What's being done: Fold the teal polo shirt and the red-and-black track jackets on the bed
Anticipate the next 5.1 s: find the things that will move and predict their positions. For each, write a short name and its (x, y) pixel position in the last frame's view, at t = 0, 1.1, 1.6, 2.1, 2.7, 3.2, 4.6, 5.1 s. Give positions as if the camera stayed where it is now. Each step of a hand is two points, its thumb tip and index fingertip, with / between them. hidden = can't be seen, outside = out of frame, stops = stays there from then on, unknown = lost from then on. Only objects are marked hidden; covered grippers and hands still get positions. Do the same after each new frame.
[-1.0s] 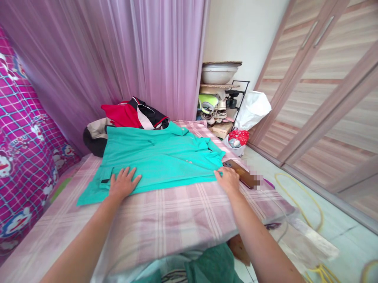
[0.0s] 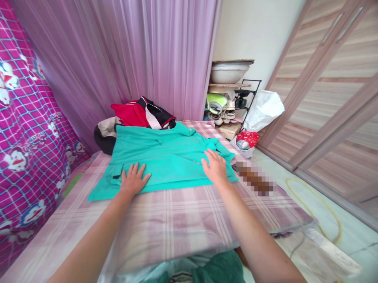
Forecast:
left hand: (149, 175)/(143, 166) (145, 174)/(145, 171) (146, 174)/(145, 173) (145, 174)/(145, 173) (145, 174)/(145, 173) (145, 174)/(144, 173) (146, 176)/(145, 171) (141, 177)/(141, 171)
right hand: (203, 160)/(203, 152) (212, 174)/(212, 169) stops

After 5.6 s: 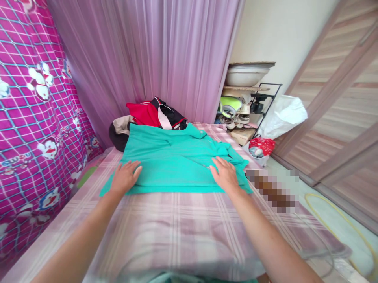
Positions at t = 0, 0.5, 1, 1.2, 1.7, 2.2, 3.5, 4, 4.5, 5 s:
teal polo shirt: (176, 160) (176, 160) (176, 160) (176, 160) (176, 160) (176, 160) (173, 164) (177, 171) (176, 170) (173, 164)
left hand: (140, 169)/(140, 163) (168, 169)/(164, 160) (166, 171)/(164, 161) (166, 171)/(164, 162) (167, 171)/(164, 162) (167, 171)/(164, 161) (169, 171)/(166, 161) (161, 162)/(160, 152) (150, 163)/(151, 161) (144, 162)/(144, 160)
right hand: (211, 166)/(211, 160) (178, 165)/(178, 159) (186, 162)/(183, 160) (187, 162)/(183, 160) (187, 163)/(183, 161) (192, 152)/(188, 150) (200, 143)/(200, 145) (201, 161)/(201, 165) (200, 143)/(202, 146) (206, 156)/(204, 159)

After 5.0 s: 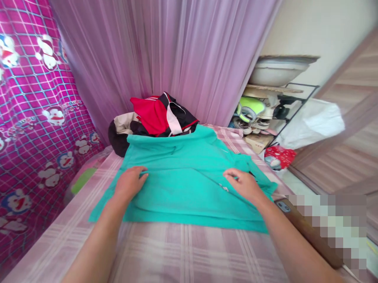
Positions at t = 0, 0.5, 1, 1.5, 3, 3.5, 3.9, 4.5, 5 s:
teal polo shirt: (182, 179) (183, 178) (194, 194) (190, 202) (184, 187) (186, 188) (186, 190) (187, 196) (188, 192)
left hand: (147, 174)/(147, 170) (129, 219)/(150, 202) (121, 228)/(141, 228) (154, 161)/(156, 161) (162, 160)/(160, 153) stops
right hand: (226, 175)/(222, 177) (260, 222)/(239, 209) (274, 239)/(271, 246) (216, 175)/(211, 176) (208, 166)/(205, 168) (217, 137)/(214, 140) (213, 125)/(212, 117) (227, 151)/(227, 152) (216, 167)/(212, 162)

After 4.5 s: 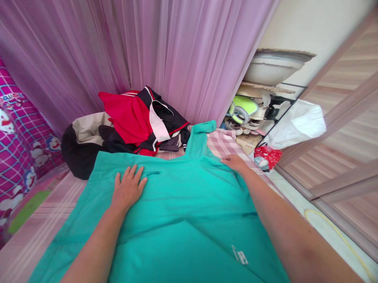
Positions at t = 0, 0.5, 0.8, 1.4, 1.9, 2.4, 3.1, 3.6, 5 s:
left hand: (144, 179)/(142, 167) (144, 178)/(141, 167) (144, 178)/(141, 167) (145, 178)/(142, 166) (145, 177)/(142, 166) (146, 178)/(142, 167) (149, 166)/(149, 161) (174, 162)/(172, 160) (185, 172)/(182, 162)
right hand: (222, 159)/(222, 160) (213, 182)/(207, 175) (221, 174)/(219, 169) (214, 176)/(214, 167) (219, 173)/(223, 166) (201, 172)/(204, 165) (198, 173)/(194, 170) stops

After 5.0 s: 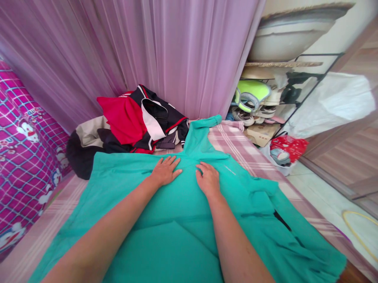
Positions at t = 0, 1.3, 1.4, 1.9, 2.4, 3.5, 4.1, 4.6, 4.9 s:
left hand: (181, 170)/(180, 159) (131, 170)/(127, 160) (142, 180)/(139, 168) (145, 184)/(141, 171) (145, 184)/(140, 172) (157, 190)/(160, 175) (148, 194)/(147, 177) (124, 180)/(116, 171) (125, 180)/(116, 171)
right hand: (198, 170)/(195, 166) (199, 170)/(195, 167) (198, 170)/(195, 166) (219, 167)/(227, 162) (221, 167)/(227, 162) (177, 181)/(179, 170) unknown

